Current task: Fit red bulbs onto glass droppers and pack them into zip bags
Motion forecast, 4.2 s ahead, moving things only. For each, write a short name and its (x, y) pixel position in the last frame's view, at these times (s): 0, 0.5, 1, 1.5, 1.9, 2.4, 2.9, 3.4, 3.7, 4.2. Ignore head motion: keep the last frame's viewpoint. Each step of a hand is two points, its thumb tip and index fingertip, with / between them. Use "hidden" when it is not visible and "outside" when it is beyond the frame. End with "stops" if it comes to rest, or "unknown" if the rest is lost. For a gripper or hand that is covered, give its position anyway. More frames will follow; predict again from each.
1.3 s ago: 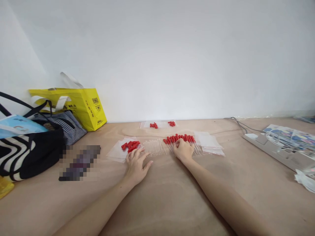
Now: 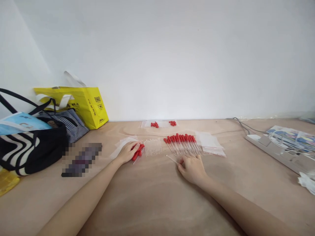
red rubber bulb: hidden hidden (147, 156) (159, 168) (159, 165) (159, 163) (159, 168) stops
clear glass dropper tube: (174, 161) (172, 160) (175, 157) (173, 159) (172, 161) (168, 164) (167, 166) stops
left hand: (139, 144)/(142, 144) (145, 152)/(140, 150) (150, 157)/(149, 157) (156, 172)/(159, 169) (160, 166)/(162, 166) (160, 164)/(161, 163) (161, 167)/(162, 169) (163, 167)/(163, 170) (158, 166)/(160, 164) (159, 165)/(162, 166)
right hand: (180, 163)/(181, 166) (174, 160)/(177, 163) (179, 156)/(178, 159) (177, 160)/(174, 162) (175, 163)/(171, 165) (172, 165)/(167, 164) (175, 167)/(168, 168) (171, 167)/(163, 169) (171, 166)/(167, 164) (170, 167)/(167, 167)

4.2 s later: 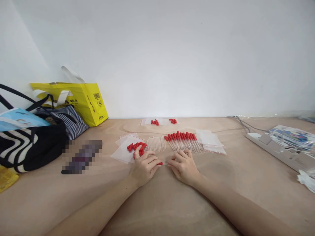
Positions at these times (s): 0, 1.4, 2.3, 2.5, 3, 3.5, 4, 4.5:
red rubber bulb: hidden hidden hidden hidden hidden (140, 149) (159, 160) (159, 158)
clear glass dropper tube: hidden hidden hidden hidden (170, 152) (174, 150) (170, 160) (168, 160)
left hand: (160, 163)/(162, 164) (145, 153)/(145, 149) (147, 154)/(146, 150) (146, 154)/(146, 150) (144, 152)/(142, 150) (142, 146)/(142, 148) (155, 160)/(162, 157) (156, 160)/(162, 159)
right hand: (170, 164)/(168, 165) (151, 141)/(155, 139) (159, 152)/(161, 145) (163, 157)/(162, 149) (169, 151)/(173, 154) (177, 151)/(177, 154) (178, 162)/(173, 162) (175, 164)/(170, 164)

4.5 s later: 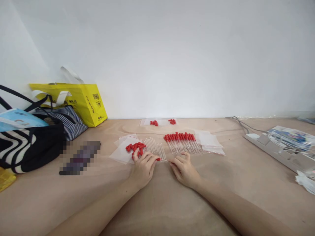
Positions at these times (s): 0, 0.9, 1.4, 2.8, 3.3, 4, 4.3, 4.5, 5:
red rubber bulb: (157, 159) (157, 164) (157, 163) (159, 169) (164, 141) (164, 140) hidden hidden hidden
clear glass dropper tube: (167, 161) (166, 165) (166, 164) (167, 168) (168, 148) hidden hidden hidden hidden
left hand: (155, 161)/(160, 160) (158, 162)/(159, 164) (158, 163)/(159, 165) (162, 169)/(162, 171) (145, 152)/(146, 147) (141, 152)/(138, 152) (142, 147)/(142, 146) (143, 147)/(142, 147) (140, 147)/(141, 148)
right hand: (174, 164)/(169, 165) (171, 166)/(167, 167) (171, 165)/(168, 166) (171, 167)/(170, 169) (170, 148)/(169, 148) (165, 144)/(166, 145) (164, 148)/(166, 151) (163, 148)/(165, 151) (167, 151)/(169, 155)

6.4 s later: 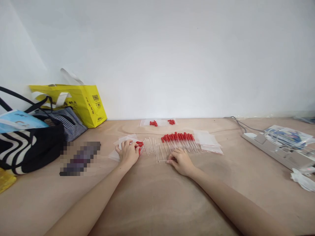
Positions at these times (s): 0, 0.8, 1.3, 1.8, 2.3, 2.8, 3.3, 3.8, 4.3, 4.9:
red rubber bulb: (136, 147) (158, 166) (159, 164) (159, 162) (158, 165) (159, 168) (157, 164) (160, 153) (163, 140) hidden
left hand: (138, 146)/(138, 147) (157, 165)/(159, 163) (159, 164)/(161, 165) (158, 162)/(161, 163) (160, 164)/(161, 166) (162, 167)/(162, 169) (162, 164)/(161, 163) (158, 165)/(157, 150) (150, 158)/(150, 151) (142, 153)/(138, 153)
right hand: (168, 161)/(170, 162) (172, 167)/(174, 164) (172, 163)/(174, 165) (170, 164)/(168, 165) (172, 164)/(166, 164) (172, 168)/(167, 167) (167, 164)/(166, 163) (169, 160)/(169, 161) (166, 144)/(167, 144) (162, 149)/(165, 150)

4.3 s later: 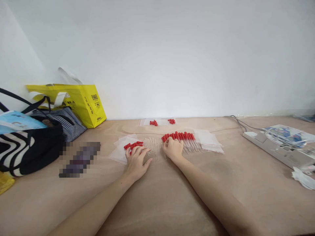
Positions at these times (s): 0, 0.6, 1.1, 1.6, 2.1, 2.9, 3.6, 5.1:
red rubber bulb: hidden (140, 152) (149, 153) (159, 169) (159, 163) (159, 165) (160, 168) (156, 162)
clear glass dropper tube: hidden hidden hidden (170, 161) (169, 162) (167, 165) (166, 167) (165, 164)
left hand: (150, 158)/(151, 151) (142, 153)/(138, 153) (148, 154)/(148, 155) (161, 170)/(163, 165) (160, 163)/(161, 163) (161, 164)/(163, 165) (163, 167)/(164, 169) (159, 162)/(161, 158)
right hand: (167, 143)/(168, 144) (163, 149)/(166, 150) (165, 148)/(166, 148) (178, 161)/(171, 161) (175, 163)/(172, 163) (174, 168)/(168, 167) (171, 168)/(166, 168) (169, 164)/(168, 165)

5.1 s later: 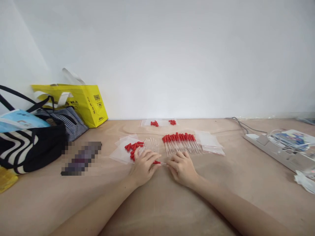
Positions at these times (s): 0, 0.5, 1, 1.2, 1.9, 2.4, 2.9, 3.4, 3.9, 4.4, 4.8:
red rubber bulb: (157, 163) (165, 139) hidden hidden hidden hidden hidden hidden hidden hidden hidden
clear glass dropper tube: (165, 165) (167, 149) hidden hidden hidden hidden hidden hidden hidden hidden hidden
red rubber bulb: hidden hidden hidden hidden (159, 166) (158, 162) (159, 165) (160, 168) (159, 166) (173, 141) (183, 137)
clear glass dropper tube: hidden (158, 155) (158, 156) (158, 155) (170, 158) (168, 164) (167, 165) (167, 167) (167, 167) (178, 148) (185, 144)
left hand: (159, 163)/(161, 158) (141, 155)/(139, 152) (135, 156)/(132, 156) (135, 156)/(133, 156) (159, 169)/(162, 165) (158, 163)/(159, 164) (161, 164)/(162, 166) (163, 168)/(163, 172) (161, 166)/(161, 167) (154, 162)/(155, 153) (151, 160)/(152, 155)
right hand: (169, 164)/(169, 166) (171, 143)/(171, 144) (158, 148)/(162, 151) (158, 149)/(162, 151) (174, 159)/(172, 160) (173, 165)/(168, 165) (173, 167)/(166, 167) (174, 168)/(167, 169) (170, 165)/(166, 165) (180, 149)/(180, 152) (184, 140)/(184, 142)

